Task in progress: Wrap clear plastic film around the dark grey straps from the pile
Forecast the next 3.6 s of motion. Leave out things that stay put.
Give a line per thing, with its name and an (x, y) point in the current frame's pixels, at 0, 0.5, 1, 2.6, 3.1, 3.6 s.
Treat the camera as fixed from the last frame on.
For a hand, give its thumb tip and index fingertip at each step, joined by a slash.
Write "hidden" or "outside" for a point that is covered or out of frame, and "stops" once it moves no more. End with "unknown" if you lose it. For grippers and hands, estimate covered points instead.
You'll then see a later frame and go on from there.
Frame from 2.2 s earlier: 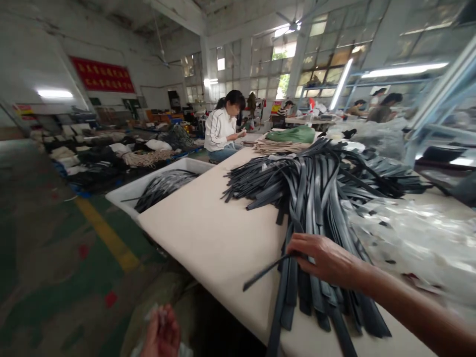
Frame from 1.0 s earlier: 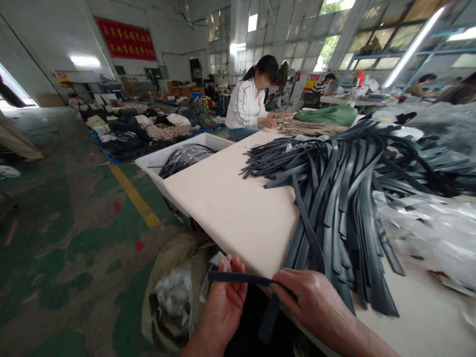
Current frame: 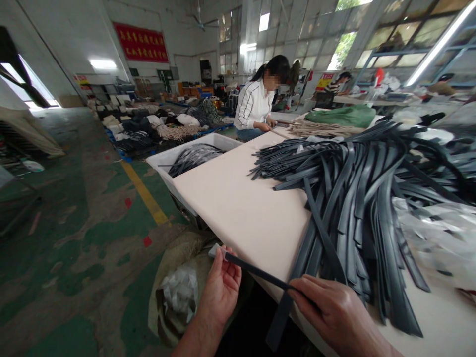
dark grey strap: (275, 281) (277, 279) (265, 275) (269, 339) outside outside
clear plastic film sleeve: (216, 252) (219, 251) (221, 250) (231, 285) (231, 308) (245, 324)
left hand: (220, 252)/(222, 249) (222, 252)/(224, 249) (235, 255)/(238, 252) (240, 306)/(242, 296) (236, 312)/(240, 306) (247, 335)/(253, 328)
right hand: (294, 287)/(290, 295) (298, 287)/(293, 292) (280, 276)/(277, 284) unknown

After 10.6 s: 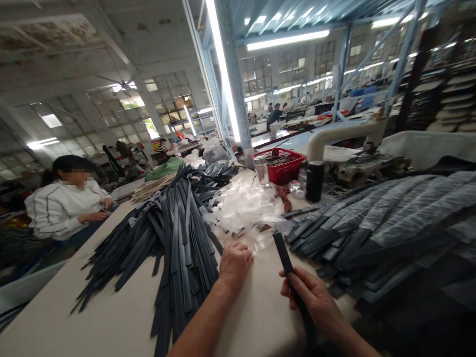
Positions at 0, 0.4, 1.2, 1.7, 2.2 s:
dark grey strap: (293, 283) (289, 287) (284, 305) outside outside
clear plastic film sleeve: (249, 236) (248, 260) (269, 275) (276, 284) (273, 289)
left hand: (253, 255)/(254, 259) (246, 289)/(251, 286) (294, 349)/outside (287, 311)/(283, 315) (294, 311)/(291, 321)
right hand: (287, 272)/(278, 276) (280, 274)/(270, 283) (278, 308)/(271, 311) outside outside

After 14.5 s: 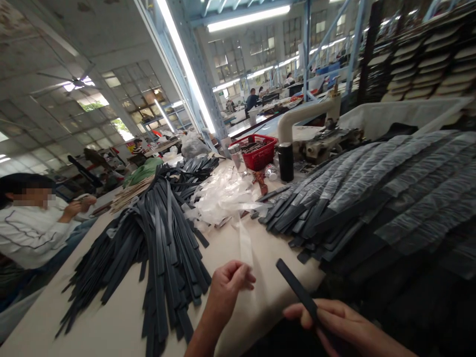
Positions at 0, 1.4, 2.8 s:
dark grey strap: (303, 296) (285, 329) outside
clear plastic film sleeve: (245, 246) (239, 273) hidden
left hand: (246, 264)/(252, 275) (252, 293)/(256, 294) unknown
right hand: (302, 302)/(290, 318) (292, 339)/outside outside

